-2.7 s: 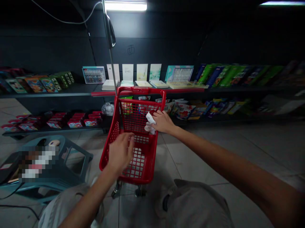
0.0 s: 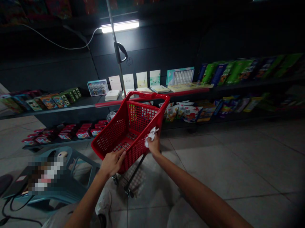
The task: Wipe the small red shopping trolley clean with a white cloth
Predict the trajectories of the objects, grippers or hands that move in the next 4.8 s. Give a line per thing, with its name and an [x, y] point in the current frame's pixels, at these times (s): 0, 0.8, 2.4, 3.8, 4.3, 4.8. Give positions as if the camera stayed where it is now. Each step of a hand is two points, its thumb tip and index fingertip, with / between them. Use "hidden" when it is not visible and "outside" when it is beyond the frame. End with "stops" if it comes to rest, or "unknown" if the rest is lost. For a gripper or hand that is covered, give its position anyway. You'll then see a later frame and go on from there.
white cloth: [151, 136] [144, 140] [134, 162] hidden hidden hidden
left hand: [125, 153]/[125, 158] [120, 154]/[118, 159] [120, 154]/[118, 159] [111, 155]/[108, 157] [122, 151]/[118, 153] [116, 151]/[111, 154]
right hand: [147, 140]/[145, 135] [150, 140]/[145, 137] [129, 162]/[130, 160] unknown

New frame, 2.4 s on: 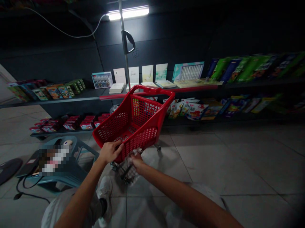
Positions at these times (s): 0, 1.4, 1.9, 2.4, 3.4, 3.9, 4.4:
small red shopping trolley: [132, 125] [129, 125] [132, 124] [130, 124] [129, 132] stops
white cloth: [136, 153] hidden hidden hidden [152, 121] [148, 115] [158, 98]
left hand: [123, 145]/[121, 149] [115, 145]/[112, 147] [125, 141]/[122, 143] [119, 142]/[115, 144] [127, 135]/[128, 135] [124, 132]/[123, 139] [122, 136]/[126, 135]

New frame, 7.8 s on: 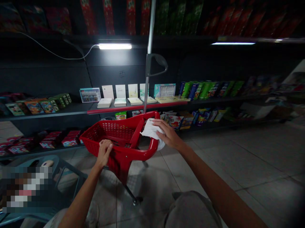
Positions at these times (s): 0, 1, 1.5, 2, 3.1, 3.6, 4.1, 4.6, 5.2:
small red shopping trolley: [120, 142] [111, 141] [108, 143] [105, 145] [111, 139] [118, 143] [122, 141] [126, 138] [126, 135]
white cloth: [152, 130] [157, 96] [140, 100] [133, 122] [117, 151] [138, 139] [133, 146] [150, 133] [113, 159]
left hand: [112, 145]/[113, 150] [133, 152]/[133, 135] [123, 143]/[120, 140] [95, 141]/[94, 146] [106, 149]/[97, 144] [102, 151]/[93, 155] [102, 144]/[95, 145] [106, 138]/[102, 140] [109, 136]/[105, 137]
right hand: [156, 132]/[151, 126] [166, 92]/[167, 89] [137, 97]/[136, 95] [129, 122]/[129, 121] [114, 152]/[111, 145] [139, 138]/[136, 134] [136, 141]/[130, 136] [149, 135]/[152, 129] [115, 163]/[112, 161]

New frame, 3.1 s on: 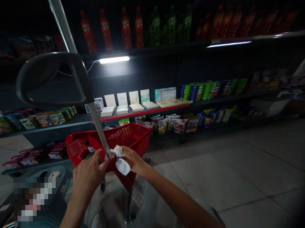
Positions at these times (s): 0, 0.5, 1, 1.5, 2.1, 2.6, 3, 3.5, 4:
small red shopping trolley: [113, 147] [120, 151] [124, 148] [128, 146] [128, 142] stops
white cloth: [120, 160] [141, 146] [136, 153] [153, 139] [117, 167] [138, 146] [159, 139] [150, 147] [136, 157]
left hand: [109, 157]/[101, 153] [105, 159]/[97, 164] [105, 152]/[99, 154] [109, 146]/[105, 149] [111, 144]/[108, 146] [113, 144]/[107, 146] [112, 144]/[107, 146] stops
right hand: [117, 160]/[114, 153] [142, 145]/[139, 141] [139, 148]/[133, 143] [152, 141]/[155, 135] [120, 172]/[117, 169] [143, 148]/[138, 143] [153, 142]/[158, 138] [146, 149]/[150, 145] [135, 155]/[137, 151]

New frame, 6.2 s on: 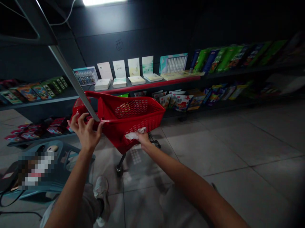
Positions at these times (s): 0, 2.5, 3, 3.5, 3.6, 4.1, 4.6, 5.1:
small red shopping trolley: [123, 122] [106, 121] [107, 121] [110, 122] [111, 123] [118, 129] [123, 139] [122, 143]
white cloth: [134, 134] hidden [154, 128] [159, 120] [160, 119] [143, 114] [137, 120] [139, 123]
left hand: [103, 123]/[97, 124] [121, 130]/[122, 126] [124, 131]/[124, 127] [123, 136]/[121, 134] [122, 136]/[120, 135] [112, 135]/[110, 140] [104, 139]/[108, 130] [100, 135]/[98, 121]

